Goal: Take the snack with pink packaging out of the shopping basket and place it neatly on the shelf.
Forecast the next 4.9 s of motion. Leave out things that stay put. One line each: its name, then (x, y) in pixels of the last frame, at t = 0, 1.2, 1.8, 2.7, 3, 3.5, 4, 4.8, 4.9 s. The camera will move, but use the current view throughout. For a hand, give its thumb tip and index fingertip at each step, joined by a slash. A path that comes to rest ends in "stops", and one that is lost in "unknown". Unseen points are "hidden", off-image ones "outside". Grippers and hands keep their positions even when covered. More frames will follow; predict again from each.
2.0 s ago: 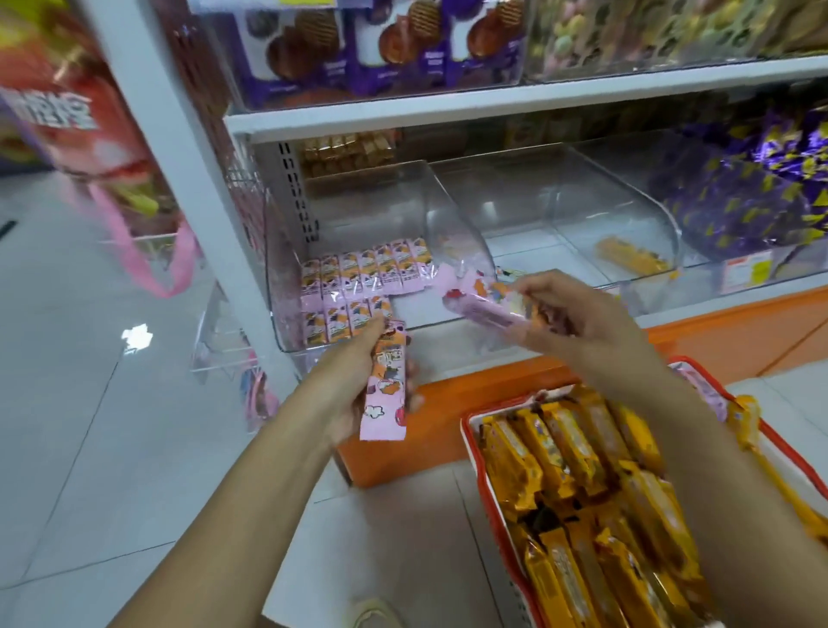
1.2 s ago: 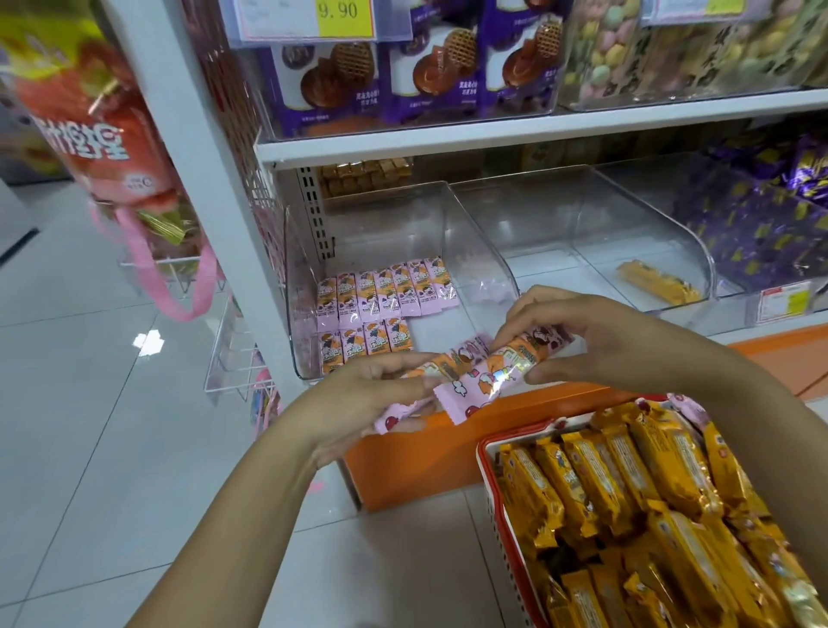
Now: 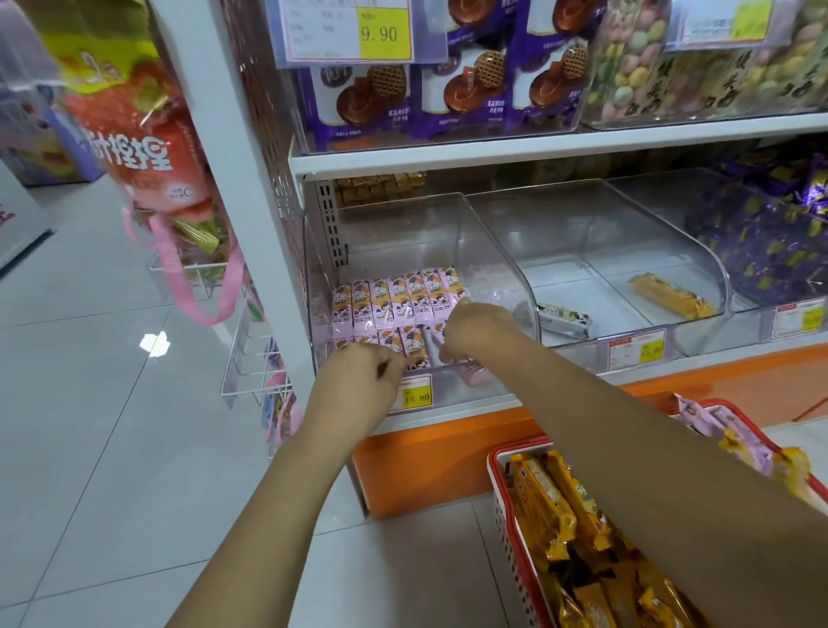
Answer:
pink snack packet: (700, 420) (700, 420) (700, 415) (703, 451) (656, 458) (500, 440) (448, 406) (475, 365) (474, 367)
pink snack packet: (740, 434) (740, 434) (736, 459) (729, 462) (682, 458) (587, 428) (481, 398) (492, 381) (493, 380)
left hand: (399, 353)/(406, 367) (631, 475)/(620, 432) (672, 483)/(655, 472) (736, 447)/(729, 433) (664, 443)/(660, 430) (498, 375)/(522, 388) (446, 367)/(463, 375) (400, 351)/(412, 357) (401, 354)/(415, 361)
right hand: (448, 353)/(462, 331) (759, 430)/(793, 431) (688, 420)/(702, 432) (758, 425)/(694, 425) (690, 443)/(664, 443) (604, 397)/(583, 395) (471, 393)/(474, 352) (483, 316)/(475, 308) (481, 319)/(473, 309)

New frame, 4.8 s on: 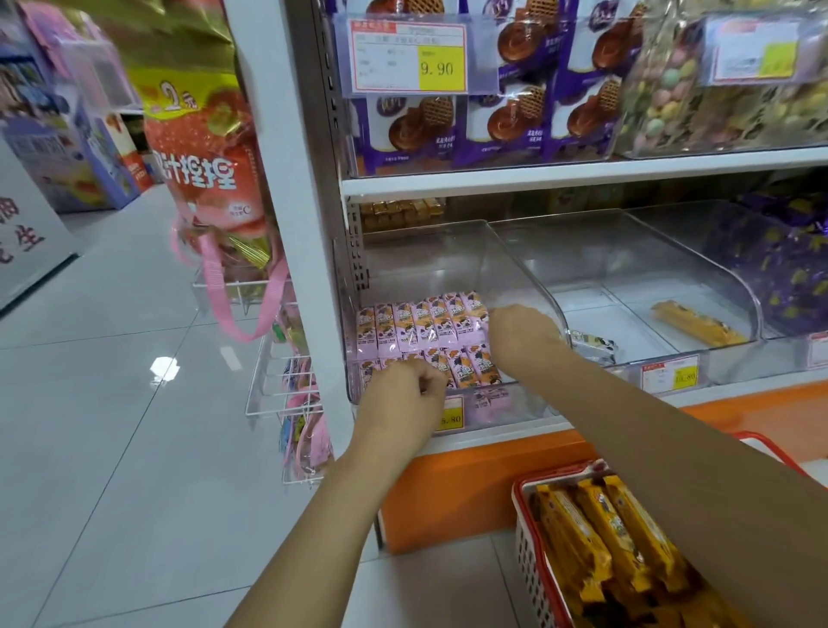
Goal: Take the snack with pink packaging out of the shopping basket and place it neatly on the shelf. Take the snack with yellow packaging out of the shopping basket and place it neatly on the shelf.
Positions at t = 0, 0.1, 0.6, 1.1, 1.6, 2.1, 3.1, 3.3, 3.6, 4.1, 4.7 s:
pink snack packet: (503, 388) (502, 390) (503, 387) (519, 366) stops
yellow snack packet: hidden hidden hidden (621, 529) (621, 529) (621, 529) (586, 517) (590, 522) (654, 496) (786, 439) outside
yellow snack packet: hidden hidden hidden (669, 519) (669, 519) (656, 509) (616, 508) (617, 509) (703, 480) (823, 423) outside
left hand: (431, 371)/(442, 379) (432, 374)/(445, 382) (444, 380)/(452, 381) (551, 406)/(530, 439) (567, 567)/(563, 557) (562, 569)/(549, 579) unknown
right hand: (511, 339)/(502, 331) (508, 342)/(499, 333) (500, 349)/(495, 320) (595, 372)/(634, 400) (614, 550)/(643, 478) (635, 499)/(647, 482) (583, 534)/(614, 496) (577, 535)/(603, 502) (641, 494)/(657, 470) (789, 413)/(751, 407) outside

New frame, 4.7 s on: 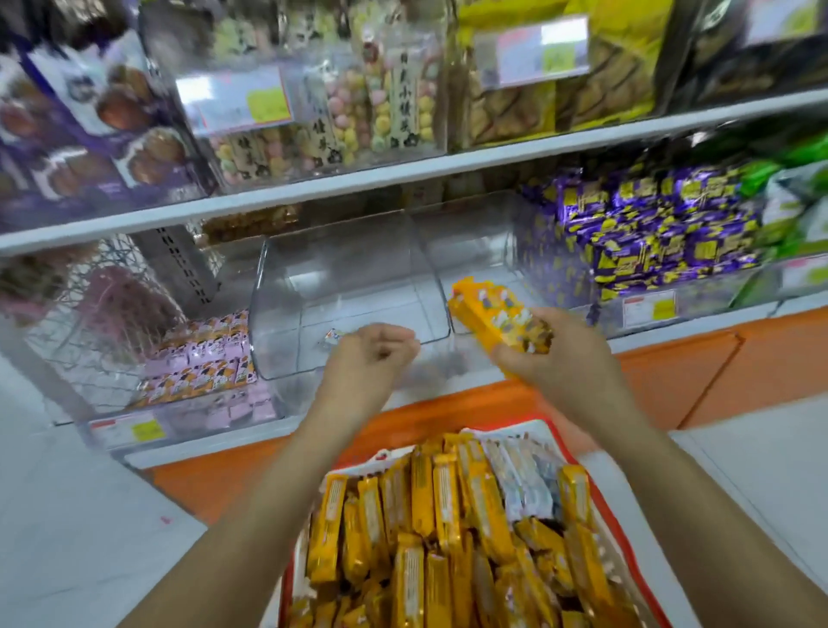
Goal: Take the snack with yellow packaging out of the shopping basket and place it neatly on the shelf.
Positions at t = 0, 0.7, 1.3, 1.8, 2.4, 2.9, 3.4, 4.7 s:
yellow snack packet: (484, 322) (446, 287) stops
yellow snack packet: (512, 319) (460, 293) (455, 287) stops
yellow snack packet: (475, 316) (475, 316) (483, 325) (476, 285) (464, 287) stops
yellow snack packet: hidden hidden hidden hidden (409, 496) (409, 496) (398, 468) (421, 432)
yellow snack packet: hidden hidden hidden hidden (426, 492) (426, 492) (426, 484) (481, 422)
left hand: (414, 344)/(417, 344) (384, 342)/(384, 363) (383, 341)/(390, 367) (383, 339)/(391, 362) (361, 307)/(354, 332) (388, 551)/(372, 574) (399, 464)/(411, 473) (429, 411)/(431, 412)
right hand: (490, 349)/(510, 348) (436, 281)/(443, 284) (478, 332)/(488, 318) (462, 280)/(476, 281) (461, 293)/(476, 312) (400, 511)/(445, 441) (409, 501)/(418, 453) (477, 412)/(457, 412)

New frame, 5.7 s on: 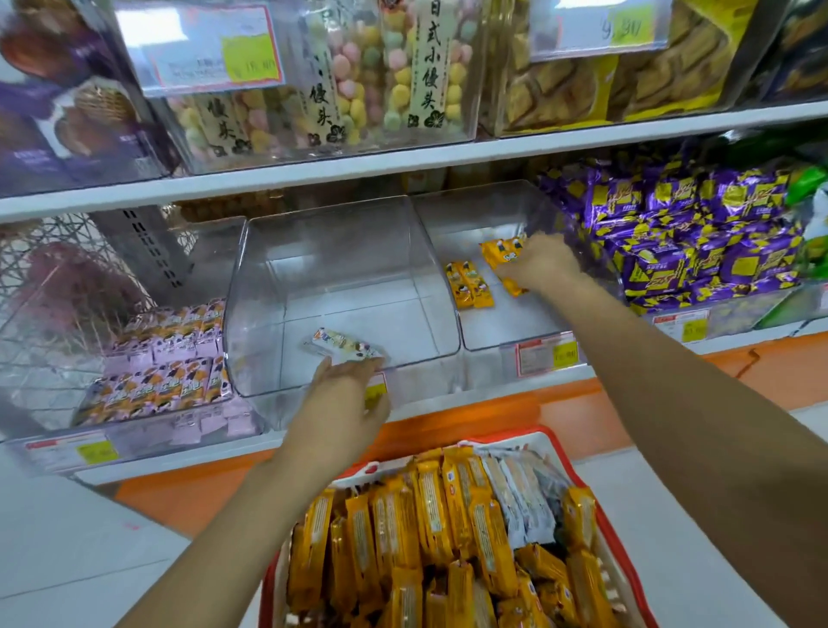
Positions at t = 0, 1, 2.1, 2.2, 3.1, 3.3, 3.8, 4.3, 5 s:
yellow snack packet: (521, 254) (514, 278) stops
yellow snack packet: hidden hidden (400, 494) (402, 487) (436, 427) (437, 350) (489, 326) (477, 349) (472, 346)
yellow snack packet: hidden hidden (421, 478) (422, 479) (442, 386) (453, 323) (504, 317) (492, 350) (486, 342)
left hand: (387, 383)/(383, 344) (429, 521)/(433, 524) (352, 553)/(338, 573) (353, 529)/(342, 526) (424, 378)/(429, 392) (403, 333)/(413, 359) (376, 370)/(381, 357) (377, 376)/(382, 358) (360, 577)/(337, 599)
right hand: (489, 263)/(533, 252) (498, 387)/(502, 397) (381, 529)/(422, 454) (390, 512)/(429, 452) (431, 470)/(444, 364) (451, 390)/(458, 295) (463, 319)/(491, 319) (464, 338)/(482, 322) outside/(432, 551)

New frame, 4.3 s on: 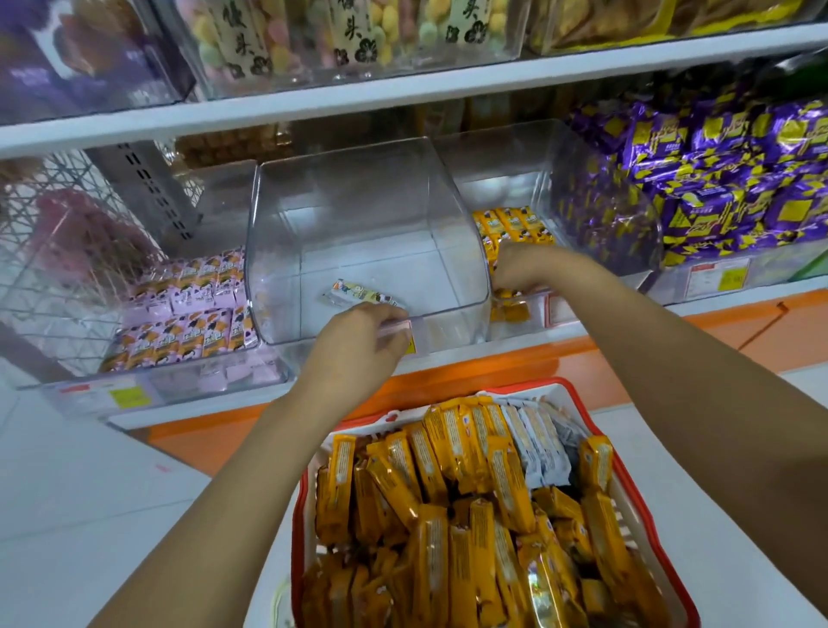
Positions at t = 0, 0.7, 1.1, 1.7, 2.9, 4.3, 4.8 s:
yellow snack packet: (432, 559) (432, 559) (441, 499) (429, 419) (462, 424) (523, 276) (526, 282)
yellow snack packet: hidden hidden (460, 519) (483, 420) (522, 405) (541, 267) (544, 274)
left hand: (404, 324)/(407, 307) (388, 513)/(369, 532) (409, 518)/(397, 544) (431, 414)/(445, 403) (449, 373)/(482, 381) (411, 342)/(404, 299) (431, 417)/(423, 428)
right hand: (488, 289)/(505, 273) (400, 569)/(455, 491) (419, 561)/(462, 498) (493, 434)/(477, 408) (536, 392)/(510, 397) (523, 281)/(538, 280) (521, 327)/(541, 360)

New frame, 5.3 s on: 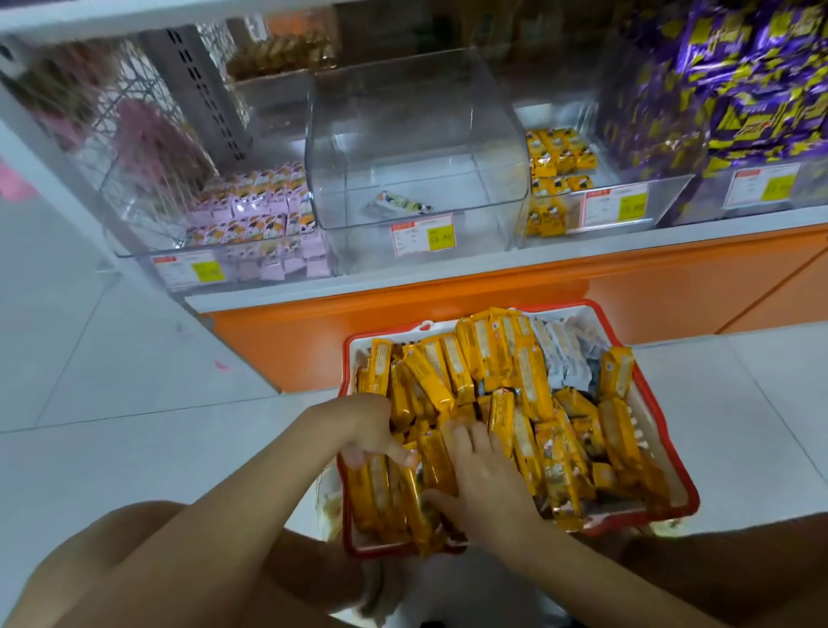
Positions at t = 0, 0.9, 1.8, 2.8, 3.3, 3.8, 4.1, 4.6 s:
yellow snack packet: (437, 466) (433, 457) (428, 461) (492, 341) (506, 314) (540, 297) (563, 274) (552, 182)
yellow snack packet: hidden hidden hidden (517, 364) (577, 312) (625, 306) (585, 277) (568, 189)
yellow snack packet: (413, 496) (416, 500) (397, 403) (415, 437) stops
left hand: (415, 459)/(364, 455) (421, 463)/(396, 469) (394, 371)/(383, 380) (509, 339)/(498, 337) (495, 298)/(507, 294) (539, 285)/(546, 288) (566, 279)/(567, 268) (539, 197)/(559, 211)
right hand: (417, 482)/(443, 416) (425, 479)/(418, 408) (423, 488)/(428, 404) (493, 306)/(483, 272) (581, 275)/(567, 250) (607, 258)/(570, 272) (569, 227)/(561, 230) (522, 235)/(560, 153)

